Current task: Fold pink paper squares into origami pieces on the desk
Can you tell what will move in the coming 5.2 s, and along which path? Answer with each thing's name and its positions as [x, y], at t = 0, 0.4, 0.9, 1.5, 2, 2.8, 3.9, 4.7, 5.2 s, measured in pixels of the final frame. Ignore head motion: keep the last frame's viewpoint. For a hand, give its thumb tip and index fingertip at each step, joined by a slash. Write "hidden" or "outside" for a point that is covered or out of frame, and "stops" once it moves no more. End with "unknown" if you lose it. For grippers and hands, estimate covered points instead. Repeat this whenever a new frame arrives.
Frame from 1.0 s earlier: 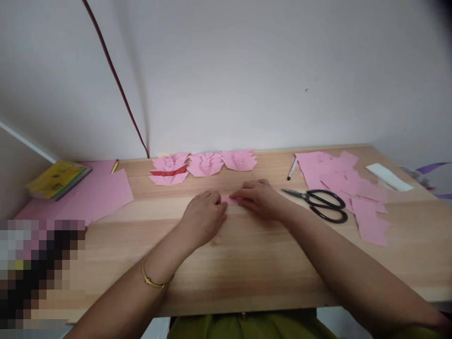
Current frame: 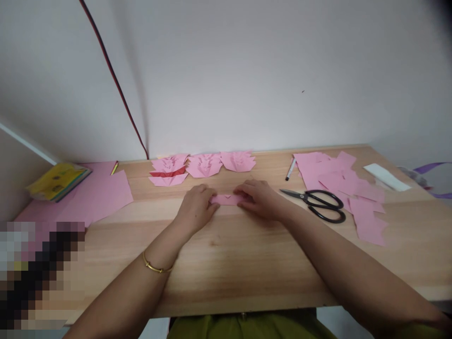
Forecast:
small folded pink origami paper: [227, 200] [228, 200] [229, 200] [229, 210] [227, 198] [227, 197] [225, 193] [224, 197] [229, 193]
left hand: [216, 204]/[217, 197] [217, 204]/[215, 202] [217, 203]/[218, 201] [223, 200]/[222, 202] [227, 200]/[229, 201] [230, 202]/[229, 205] [229, 198]/[228, 201] [229, 200]/[229, 206] [231, 199]/[231, 200]
right hand: [242, 203]/[237, 196] [242, 203]/[237, 198] [241, 202]/[235, 198] [242, 195]/[239, 197] [238, 199]/[237, 199] [235, 199]/[234, 203] [235, 201]/[233, 201] [232, 202]/[231, 204] [235, 197]/[234, 198]

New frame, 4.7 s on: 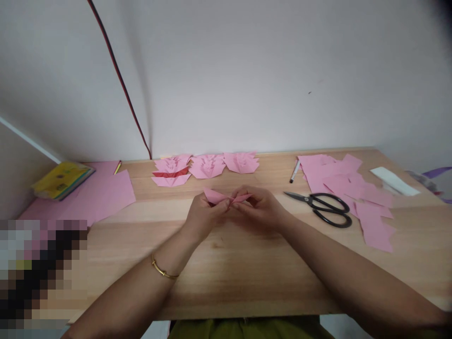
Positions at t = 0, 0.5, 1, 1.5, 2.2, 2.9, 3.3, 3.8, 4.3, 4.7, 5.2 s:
right hand: [236, 204]/[235, 206] [239, 199]/[238, 200] [239, 198]/[238, 198] [238, 199]/[238, 199] [237, 199]/[240, 200] [237, 198]/[241, 196] [236, 202]/[238, 199] [237, 205]/[238, 202] [235, 207]/[239, 207] stops

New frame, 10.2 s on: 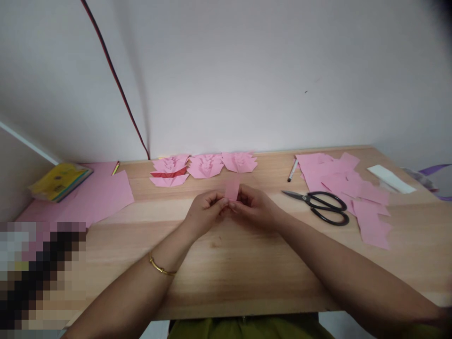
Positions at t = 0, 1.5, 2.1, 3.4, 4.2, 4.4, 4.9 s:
small folded pink origami paper: [232, 193] [234, 213] [235, 206] [234, 192] [234, 194] stops

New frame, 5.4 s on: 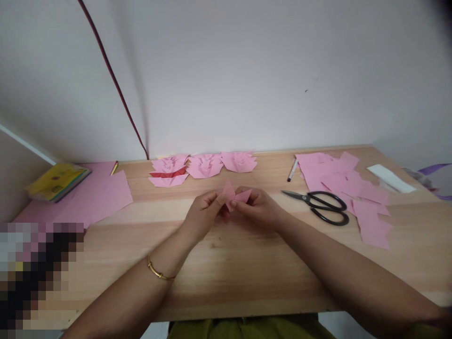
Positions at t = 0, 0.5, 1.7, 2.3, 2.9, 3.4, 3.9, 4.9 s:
left hand: [228, 195]/[230, 208] [235, 207]/[230, 214] [234, 221]/[237, 213] [235, 222]/[236, 214] [234, 222]/[234, 217] [234, 222]/[236, 213] [233, 222]/[236, 212] [234, 227]/[233, 216]
right hand: [233, 204]/[234, 210] [233, 200]/[237, 208] [234, 199]/[238, 204] [240, 202]/[241, 204] [247, 200]/[248, 201] [241, 203]/[243, 204] [236, 200]/[239, 201] [230, 199]/[233, 203]

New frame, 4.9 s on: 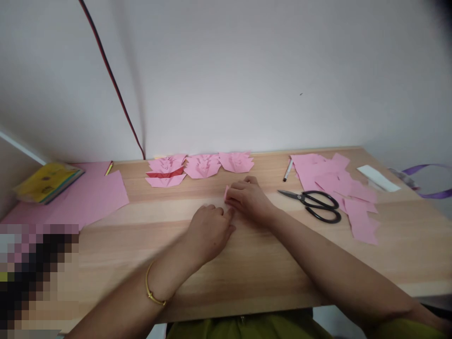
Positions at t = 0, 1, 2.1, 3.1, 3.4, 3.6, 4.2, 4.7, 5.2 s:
left hand: [232, 226]/[231, 215] [233, 225]/[231, 218] [232, 225]/[231, 213] [232, 225]/[232, 210] [231, 225]/[232, 214] [232, 225]/[234, 211] [233, 222]/[233, 214] [225, 210]/[227, 204] [221, 202]/[223, 206]
right hand: [228, 199]/[230, 202] [226, 188]/[227, 184] [233, 187]/[231, 187] [230, 200]/[227, 189] [231, 194]/[228, 188] [232, 204]/[227, 188] [238, 199]/[242, 196] [235, 196]/[241, 198] [232, 187]/[239, 193]

